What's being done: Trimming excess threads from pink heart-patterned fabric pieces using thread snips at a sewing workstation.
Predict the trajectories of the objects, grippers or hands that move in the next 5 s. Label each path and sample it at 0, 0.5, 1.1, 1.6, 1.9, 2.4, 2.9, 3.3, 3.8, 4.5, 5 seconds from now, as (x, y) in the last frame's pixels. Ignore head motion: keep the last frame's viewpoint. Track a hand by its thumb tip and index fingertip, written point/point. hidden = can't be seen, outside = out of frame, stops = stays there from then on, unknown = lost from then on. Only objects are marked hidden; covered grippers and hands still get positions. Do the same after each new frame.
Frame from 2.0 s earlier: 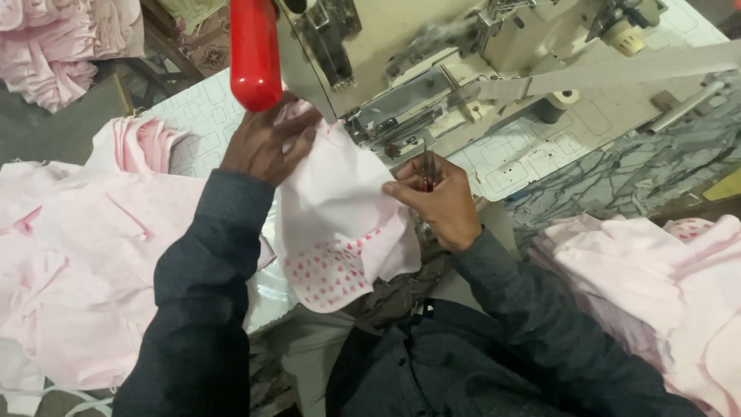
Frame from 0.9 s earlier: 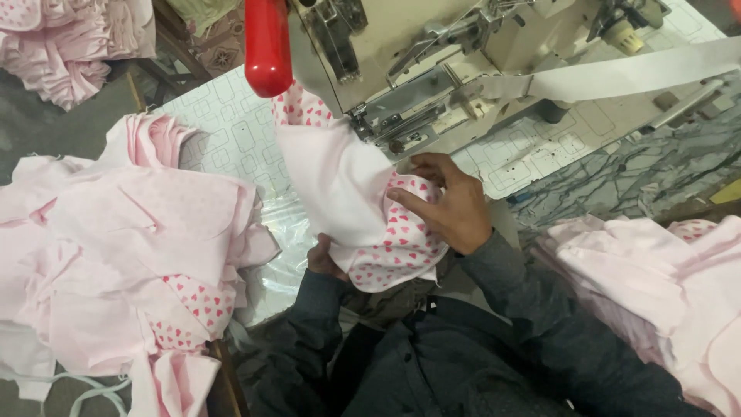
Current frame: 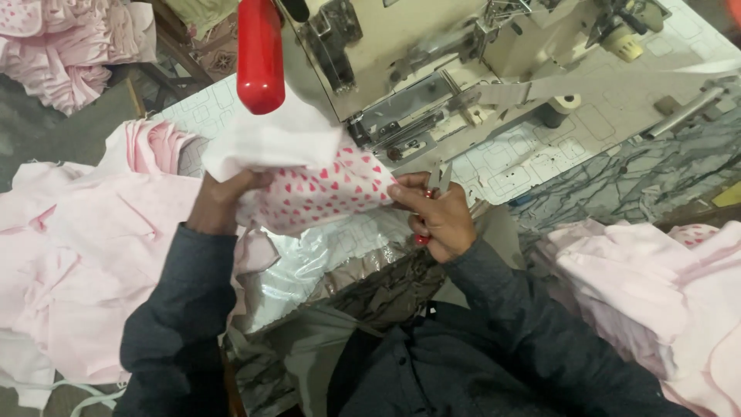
red-handled thread snips: (434, 195) (392, 218) (422, 181) (407, 185) (395, 227) (340, 290) (305, 301) (289, 251) (403, 192) (429, 179) (409, 186)
pink heart-patterned fabric piece: (303, 168) (336, 174) (326, 164) (325, 158) (313, 138) (296, 127) (296, 127) (296, 127) (296, 127) (296, 127) (302, 115)
pink heart-patterned fabric piece: (139, 220) (139, 220) (139, 220) (139, 220) (139, 220) (139, 220) (162, 214) (114, 241) (317, 223) (366, 209) (330, 189)
left hand: (278, 171)/(274, 142) (324, 191)/(336, 162) (359, 212)/(350, 159) (332, 172)/(340, 148) (319, 145)/(297, 111) (117, 256)/(112, 228) (117, 224)/(103, 211) (203, 227)/(192, 231) (311, 133)/(300, 125) (349, 158)/(344, 139) (293, 112)/(288, 108)
right hand: (392, 189)/(397, 183) (355, 209)/(363, 220) (378, 177)/(387, 180) (363, 180)/(368, 184) (353, 227)/(357, 239) (320, 304)/(314, 304) (276, 307)/(272, 306) (240, 287)/(242, 226) (367, 202)/(385, 210) (401, 182)/(396, 190) (370, 182)/(373, 190)

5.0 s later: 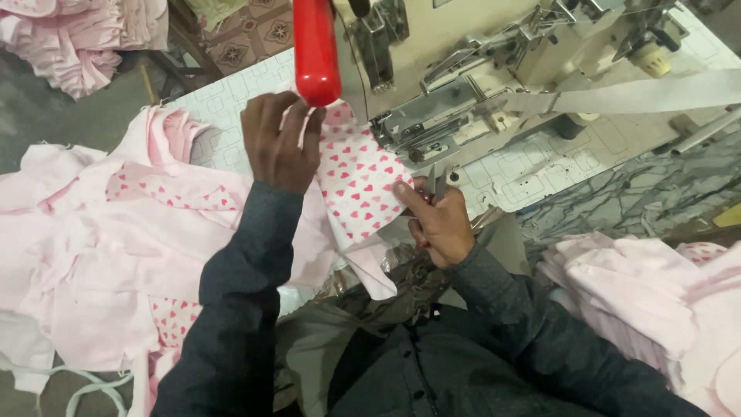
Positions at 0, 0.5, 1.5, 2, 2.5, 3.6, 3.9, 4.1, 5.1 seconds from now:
red-handled thread snips: (434, 192) (385, 243) (449, 183) (452, 265) (320, 293) (313, 265) (322, 278) (331, 270) (214, 275)
pink heart-patterned fabric piece: (330, 116) (296, 111) (256, 172) (235, 204) (227, 232) (208, 248) (205, 253) (205, 255) (155, 332)
pink heart-patterned fabric piece: (353, 191) (360, 191) (358, 209) (376, 223) (368, 203) stops
left hand: (322, 113)/(317, 109) (382, 204)/(398, 158) (283, 116)/(308, 88) (308, 282)/(296, 246) (270, 267)/(276, 278) (273, 273)/(270, 267) (273, 276)/(269, 265) (283, 282)/(279, 267) (147, 363)/(118, 392)
right hand: (396, 187)/(397, 194) (347, 235)/(358, 246) (408, 183)/(428, 178) (430, 275)/(426, 237) (319, 273)/(302, 283) (316, 258)/(307, 265) (314, 295)/(315, 267) (316, 290)/(318, 261) (208, 313)/(203, 265)

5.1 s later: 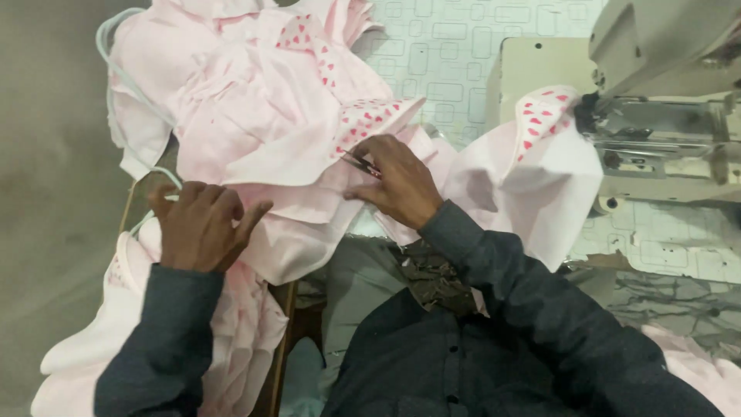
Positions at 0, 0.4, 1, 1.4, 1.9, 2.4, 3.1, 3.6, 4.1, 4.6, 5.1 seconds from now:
red-handled thread snips: (364, 166) (329, 153) (247, 56) (200, 309) (396, 268) (592, 227) (614, 231) (630, 234) (612, 234) (614, 233) (623, 233)
pink heart-patterned fabric piece: (318, 185) (297, 188) (181, 214) (35, 363) (394, 239) stops
pink heart-patterned fabric piece: (527, 180) (527, 180) (527, 180) (527, 180) (527, 180) (485, 175) (501, 196) (475, 212) (493, 227) (490, 201) (495, 173)
left hand: (266, 209)/(232, 219) (268, 154)/(200, 155) outside/(36, 191) outside/(114, 416) (339, 317)/(379, 299) (412, 165)/(447, 132) (449, 223)/(464, 218) (401, 280)/(401, 285) (396, 312)/(411, 300) (403, 257)/(431, 260) (406, 203)/(449, 217)
right hand: (344, 197)/(356, 152) (340, 159)/(325, 138) (251, 61)/(254, 77) (212, 283)/(162, 313) (409, 359)/(388, 350) (534, 228)/(572, 206) (505, 290)/(510, 254) (578, 233)/(574, 217) (563, 229)/(564, 219) (564, 230)/(563, 213) (576, 228)/(572, 213)

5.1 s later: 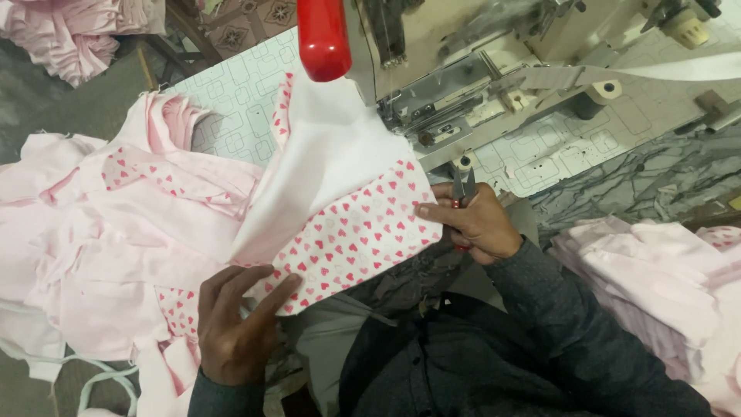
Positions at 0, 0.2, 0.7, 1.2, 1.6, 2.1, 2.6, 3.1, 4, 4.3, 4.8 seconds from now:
red-handled thread snips: (462, 195) (464, 189) (409, 223) (457, 175) (459, 181) (465, 163) (429, 186) (399, 206) (475, 169) (446, 177) (435, 191)
pink heart-patterned fabric piece: (336, 203) (328, 192) (326, 182) (351, 188) (334, 169) (343, 173) (322, 229) (338, 181) (396, 209) (364, 200) (359, 190)
left hand: (252, 288)/(293, 279) (250, 269)/(288, 262) (272, 275)/(301, 262) (415, 273)/(429, 259) (421, 217)/(417, 211) (363, 241)/(341, 232) (406, 353)/(392, 334) (396, 254)/(388, 236) (372, 166)/(370, 143) (334, 120)/(342, 102) (374, 212)/(366, 200)
right hand: (423, 212)/(419, 198) (424, 204)/(423, 199) (385, 199)/(381, 201) (409, 173)/(415, 169) (409, 181)/(421, 176) (418, 158)/(437, 161) (383, 236)/(381, 232) (362, 219)/(374, 219) (443, 192)/(443, 181) (410, 184)/(412, 180) (421, 191)/(438, 165)

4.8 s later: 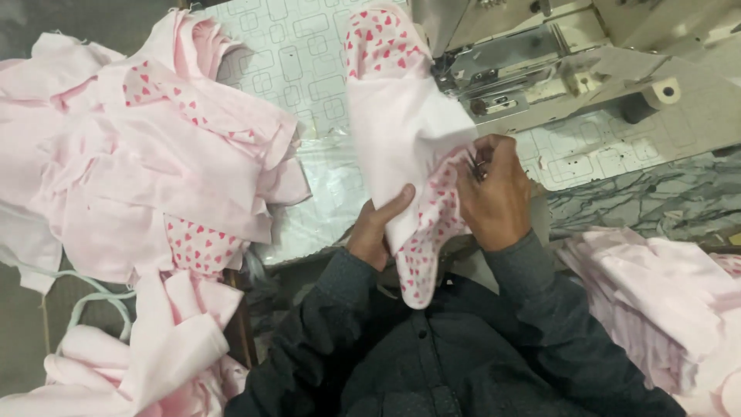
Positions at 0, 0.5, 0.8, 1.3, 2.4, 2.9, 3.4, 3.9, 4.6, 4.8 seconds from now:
red-handled thread snips: (477, 168) (513, 163) (530, 180) (530, 157) (490, 176) (501, 149) (466, 157) (451, 215) (382, 257) (364, 268)
pink heart-patterned fabric piece: (405, 151) (419, 143) (418, 156) (402, 125) (415, 134) (413, 116) (403, 103) (383, 77) (367, 57) (367, 57)
left hand: (418, 176)/(400, 166) (410, 174)/(434, 165) (436, 203)/(442, 186) (456, 107)/(408, 71) (425, 180)/(463, 106) (441, 136)/(437, 92) (412, 98)/(426, 58) (398, 51)/(368, 4) (157, 156)/(139, 134) (133, 85)/(106, 65)
right hand: (461, 165)/(487, 141) (480, 155)/(470, 162) (488, 188)/(481, 182) (482, 157)/(496, 146) (459, 165)/(451, 179) (473, 147)/(460, 131) (432, 150)/(421, 158) (423, 211)/(408, 215) (362, 272)/(356, 250) (339, 272)/(328, 262)

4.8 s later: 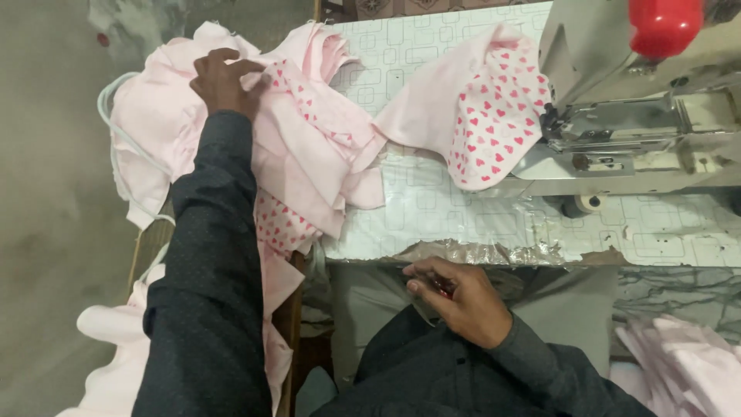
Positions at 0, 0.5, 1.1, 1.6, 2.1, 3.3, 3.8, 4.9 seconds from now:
red-handled thread snips: (438, 284) (467, 274) (597, 220) (614, 235) (619, 229) (601, 208) (511, 236) (523, 247)
pink heart-patterned fabric piece: (303, 127) (392, 318) (494, 199) (509, 213) (512, 213) (502, 157) (495, 154) (500, 170)
left hand: (274, 80)/(260, 60) (409, 249)/(398, 231) (528, 118)/(533, 115) (556, 168)/(556, 146) (560, 158)/(550, 136) (509, 149)/(524, 132) (431, 117)/(430, 88) (521, 209)/(575, 156)
right hand: (414, 281)/(404, 269) (416, 296)/(421, 267) (560, 211)/(556, 205) (571, 240)/(566, 223) (584, 232)/(574, 206) (560, 192)/(558, 195) (469, 216)/(503, 205) (502, 224)/(503, 233)

